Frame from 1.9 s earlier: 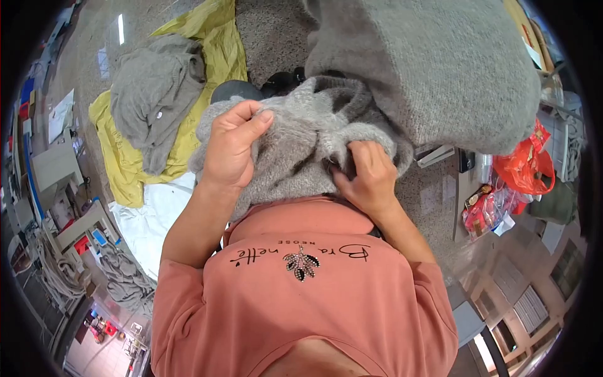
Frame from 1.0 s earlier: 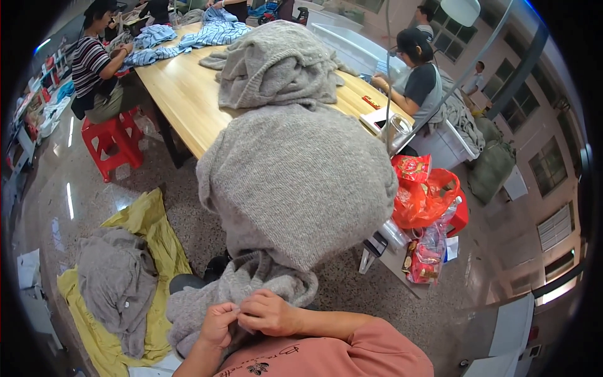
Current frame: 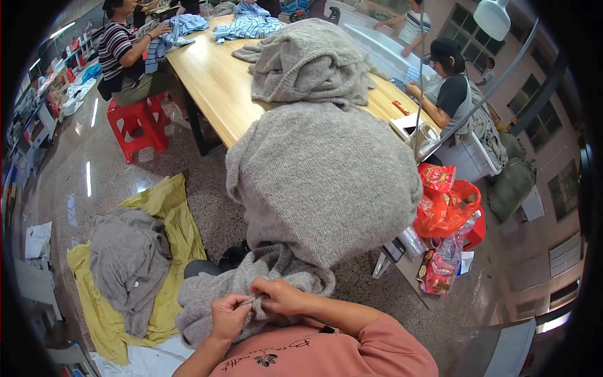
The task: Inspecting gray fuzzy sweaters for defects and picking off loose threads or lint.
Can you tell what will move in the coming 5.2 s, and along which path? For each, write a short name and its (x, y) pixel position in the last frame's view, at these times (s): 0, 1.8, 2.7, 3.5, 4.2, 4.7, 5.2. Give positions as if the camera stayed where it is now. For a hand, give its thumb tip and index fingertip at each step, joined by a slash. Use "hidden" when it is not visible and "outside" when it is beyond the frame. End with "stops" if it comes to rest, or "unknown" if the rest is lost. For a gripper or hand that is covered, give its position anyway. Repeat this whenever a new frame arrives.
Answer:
gray fuzzy sweater: (250, 286) (66, 249) hidden (126, 249) stops
gray fuzzy sweater: (323, 181) (323, 181) (274, 216) (279, 192) (246, 228) (213, 264) (229, 294)
left hand: (251, 306)/(250, 300) (35, 249)/(33, 245) (81, 295)/(97, 298) (180, 140)/(190, 134) unknown
right hand: (262, 301)/(254, 296) (269, 301)/(264, 295) (281, 297)/(275, 286) (313, 245)/(323, 221) (271, 284)/(277, 232) (239, 323)/(238, 258) (244, 326)/(244, 274)

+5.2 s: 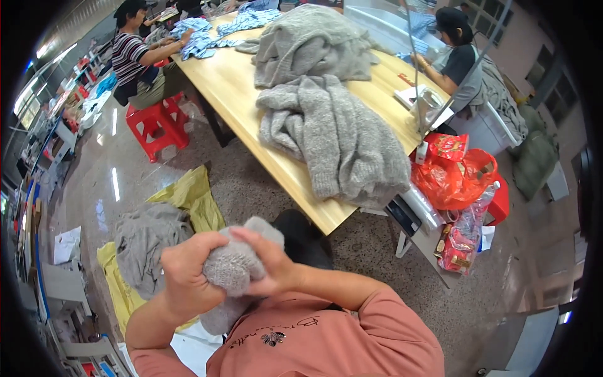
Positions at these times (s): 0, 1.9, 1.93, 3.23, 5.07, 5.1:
gray fuzzy sweater: (237, 264) (247, 274) (246, 271) (246, 261) (240, 259) (239, 258)
left hand: (234, 268)/(225, 245) (275, 266)/(275, 259) (276, 265)/(277, 256) (228, 262)/(230, 259) (261, 281)/(260, 278) (262, 281)/(262, 278)
right hand: (239, 285)/(236, 232) (292, 270)/(284, 252) (288, 272)/(282, 255) (276, 263)/(268, 252) (261, 276)/(261, 274) (261, 276)/(260, 273)

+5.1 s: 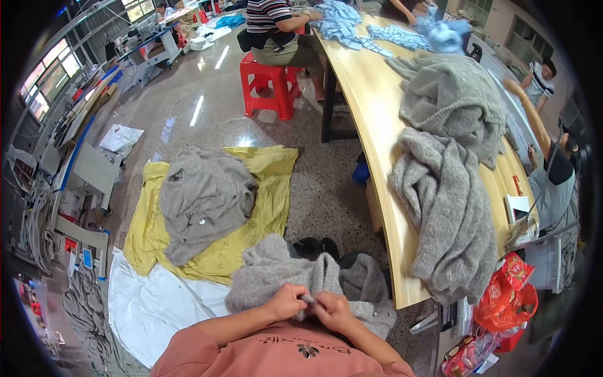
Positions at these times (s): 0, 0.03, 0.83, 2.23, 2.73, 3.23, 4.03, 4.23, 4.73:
gray fuzzy sweater: (306, 280) (306, 279) (305, 275) (309, 281) (316, 281) (321, 276) stops
left hand: (308, 305)/(309, 302) (310, 306)/(311, 304) (317, 297)/(318, 297) (246, 233)/(249, 227) (309, 273)/(313, 268) (315, 285)/(319, 286) (308, 292)/(309, 289) (305, 287)/(306, 286) (286, 280)/(291, 277)
right hand: (314, 305)/(315, 302) (314, 304)/(315, 302) (325, 294)/(323, 292) (363, 316)/(367, 301) (329, 315)/(329, 308) (318, 302)/(321, 297) (313, 299)/(316, 295) (314, 293)/(320, 293) (322, 290)/(325, 285)

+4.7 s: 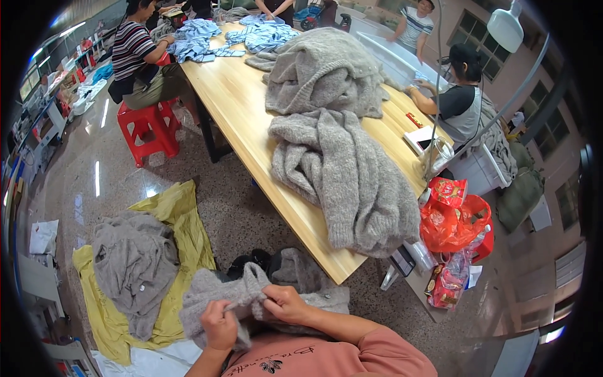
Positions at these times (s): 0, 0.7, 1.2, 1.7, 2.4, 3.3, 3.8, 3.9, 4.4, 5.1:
gray fuzzy sweater: (254, 290) (257, 292) (262, 296) (254, 297) (238, 297) (229, 308) (232, 311) (241, 307) (238, 300) (241, 297)
left hand: (227, 310)/(228, 305) (241, 311)/(241, 308) (243, 329)/(239, 327) (243, 294)/(246, 299) (252, 315)/(251, 317) (140, 323)/(135, 318) (142, 356)/(136, 349) (169, 352)/(166, 343) (291, 312)/(287, 298) (267, 307)/(270, 310)
right hand: (263, 303)/(263, 296) (251, 315)/(246, 310) (254, 324)/(252, 319) (269, 296)/(265, 297) (255, 323)/(250, 306) (283, 304)/(285, 307) (316, 294)/(311, 295) (324, 291)/(320, 292) (319, 294)/(311, 286) (279, 307)/(276, 307)

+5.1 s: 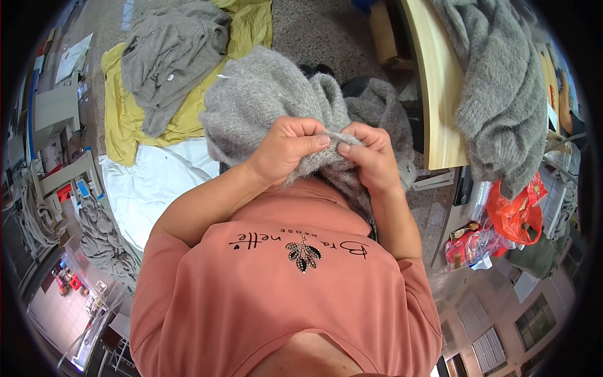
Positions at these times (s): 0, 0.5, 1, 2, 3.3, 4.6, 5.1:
gray fuzzy sweater: (297, 108) (295, 112) (297, 111) (319, 117) (302, 110) stops
left hand: (327, 141)/(329, 146) (327, 149)/(331, 151) (323, 146)/(328, 144) (278, 104)/(283, 103) (326, 153)/(333, 144) (323, 147)/(331, 144) (305, 137)/(304, 133)
right hand: (342, 149)/(337, 146) (348, 150)/(339, 148) (323, 163)/(324, 160) (375, 150)/(374, 137) (345, 165)/(340, 151) (346, 156)/(342, 143) (371, 128)/(368, 117)

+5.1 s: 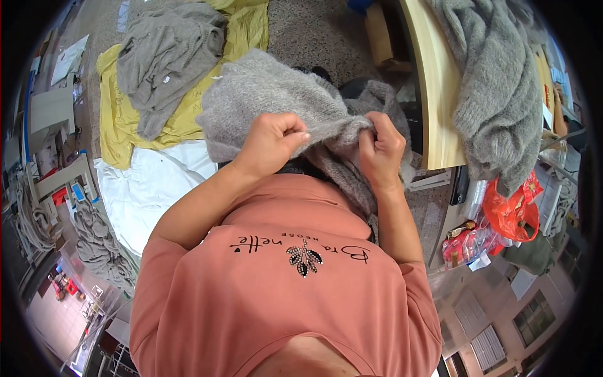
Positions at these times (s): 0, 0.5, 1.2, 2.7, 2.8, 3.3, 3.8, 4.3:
left hand: (304, 138)/(304, 135) (304, 146)/(305, 145) (303, 134)/(306, 141) (299, 136)/(302, 142) (299, 134)/(302, 142) (298, 140)/(291, 147) (293, 141)/(290, 143) (288, 152)/(281, 158)
right hand: (370, 129)/(367, 118) (363, 138)/(362, 129) (320, 143)/(321, 152) (311, 155)/(310, 156) (312, 149)/(311, 149) (312, 142)/(319, 141) (364, 154)/(365, 134) (401, 153)/(399, 135)

